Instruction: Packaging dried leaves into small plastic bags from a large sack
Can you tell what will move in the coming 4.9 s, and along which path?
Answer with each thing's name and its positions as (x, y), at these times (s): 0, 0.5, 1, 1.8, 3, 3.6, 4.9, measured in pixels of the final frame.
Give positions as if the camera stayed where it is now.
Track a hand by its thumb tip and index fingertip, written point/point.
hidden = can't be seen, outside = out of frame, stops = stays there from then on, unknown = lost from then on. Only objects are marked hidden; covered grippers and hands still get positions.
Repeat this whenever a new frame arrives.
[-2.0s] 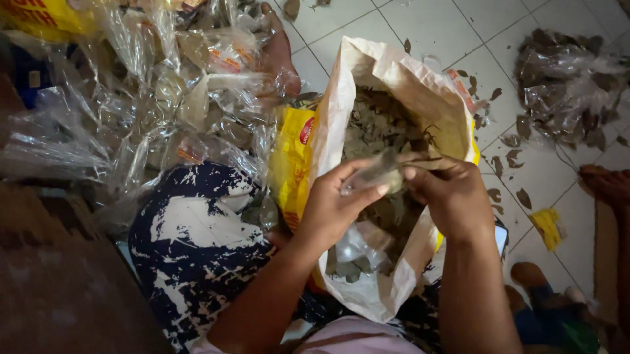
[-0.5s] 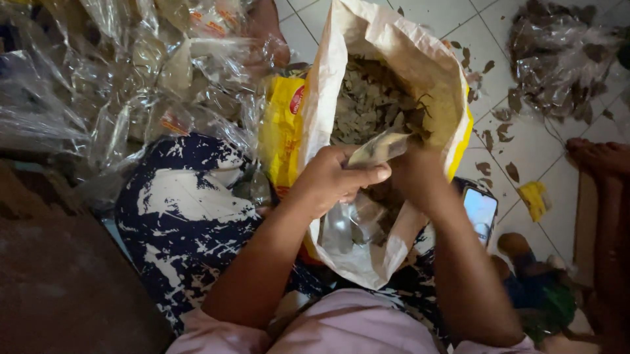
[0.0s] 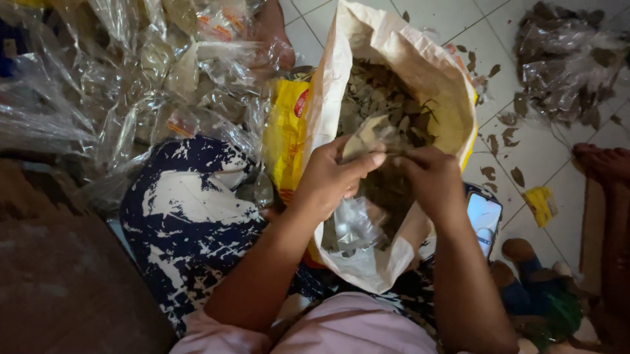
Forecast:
small clear plastic bag: (366, 140) (386, 161) (388, 153) (380, 162) (391, 181) (402, 185) (385, 186)
small bunch of dried leaves: hidden (414, 168) (418, 164) (427, 154) (420, 177) (408, 183) (392, 185)
left hand: (381, 160)/(372, 153) (397, 172)/(388, 149) (398, 165)/(387, 158) (392, 170)/(385, 161) (401, 206)/(394, 199) (405, 217)/(414, 198) (371, 160)/(405, 122)
right hand: (396, 161)/(397, 154) (399, 175)/(404, 178) (401, 173)/(404, 176) (410, 168)/(410, 165) (447, 182)/(465, 160) (459, 185)/(437, 174) (390, 191)/(394, 172)

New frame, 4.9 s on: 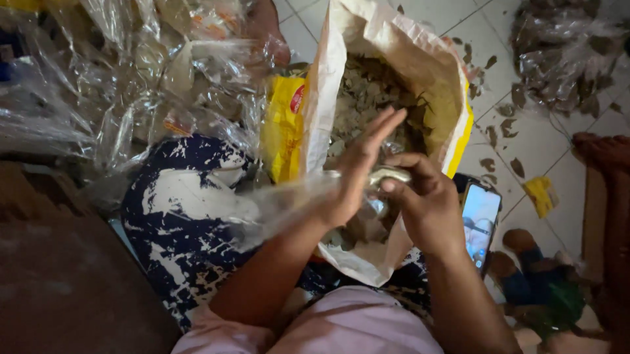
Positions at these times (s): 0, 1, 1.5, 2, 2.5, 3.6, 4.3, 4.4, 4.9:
small clear plastic bag: (379, 178) (367, 184) (388, 175) (371, 179) (391, 145) hidden hidden hidden hidden
small clear plastic bag: hidden hidden hidden hidden hidden (381, 193) (401, 178) (383, 189) (383, 205)
small bunch of dried leaves: (386, 177) (368, 191) hidden hidden hidden hidden hidden hidden hidden
left hand: (362, 151)/(396, 113) (371, 150)/(380, 140) (387, 196)/(387, 180) (374, 165)/(378, 152) (372, 159)/(380, 166) (362, 184)/(371, 220) (387, 213)/(393, 203) (394, 206)/(399, 197) (391, 220)/(391, 213)
right hand: (384, 182)/(388, 164) (381, 150)/(372, 168) (396, 168)/(394, 149) (385, 156)/(388, 145) (416, 127)/(421, 133) (402, 182)/(391, 199) (414, 168)/(424, 164) (401, 177)/(408, 176) (424, 240)/(426, 187)

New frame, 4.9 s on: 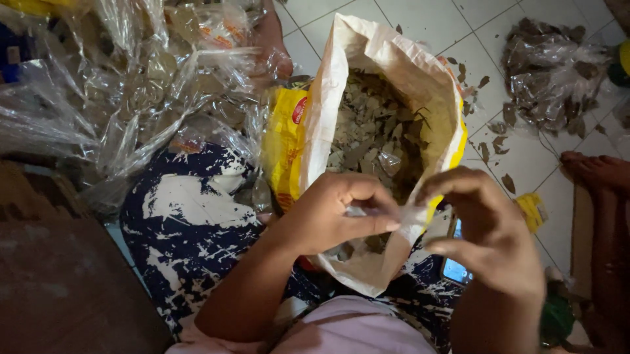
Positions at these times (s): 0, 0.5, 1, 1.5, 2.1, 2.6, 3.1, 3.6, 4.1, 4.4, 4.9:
small clear plastic bag: (389, 213) (395, 284) (406, 266) (393, 214) (368, 150) (345, 140) (360, 134) (359, 142) (372, 158) (371, 150) (390, 168)
small bunch of dried leaves: hidden hidden hidden hidden (407, 163) (420, 171) (416, 172) (411, 171) (408, 160) (407, 166) (471, 176)
left hand: (397, 228)/(397, 221) (411, 306)/(427, 293) (398, 268)/(404, 263) (388, 225)/(395, 219) (382, 163)/(375, 154) (371, 153)/(355, 134) (377, 159)/(360, 130) (378, 160)/(362, 179) (384, 175)/(384, 169) (375, 174)/(376, 168) (392, 194)/(389, 190)
right hand: (429, 247)/(430, 197) (500, 322)/(509, 305) (363, 116)/(355, 104) (367, 125)/(364, 116) (384, 179)/(391, 174) (410, 176)/(416, 176) (408, 177)/(412, 181) (415, 175)/(415, 173) (401, 166)/(405, 162) (425, 160)/(429, 159) (479, 174)/(484, 171)

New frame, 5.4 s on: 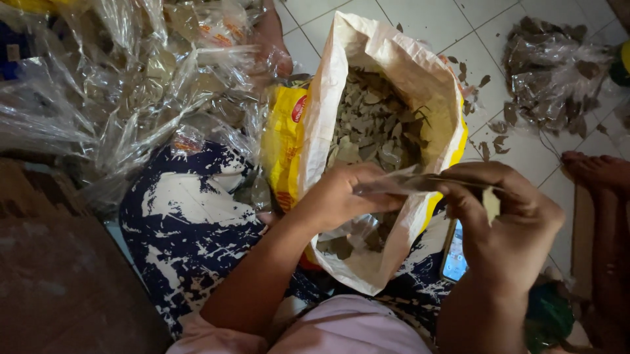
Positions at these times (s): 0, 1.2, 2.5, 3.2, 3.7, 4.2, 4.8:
small clear plastic bag: (386, 183) (371, 149) (362, 147) (381, 155) (383, 171) (390, 196) (381, 234)
small bunch of dried leaves: (433, 182) (373, 152) (360, 150) (375, 163) (376, 176) (380, 198) (377, 233)
dried olive-green leaf: hidden (395, 157) (453, 167) (403, 178) (441, 188) (419, 193) hidden
left hand: (394, 207)/(397, 192) (385, 173)/(376, 157) (380, 174)/(377, 172) (396, 180)/(377, 191) (389, 201)/(394, 186) (392, 221)/(404, 197) (383, 264)/(374, 252)
right hand: (442, 180)/(448, 175) (399, 163)/(400, 153) (468, 171)/(477, 169) (409, 181)/(410, 177) (449, 187)/(450, 182) (438, 194)/(446, 185) (405, 233)/(408, 231)

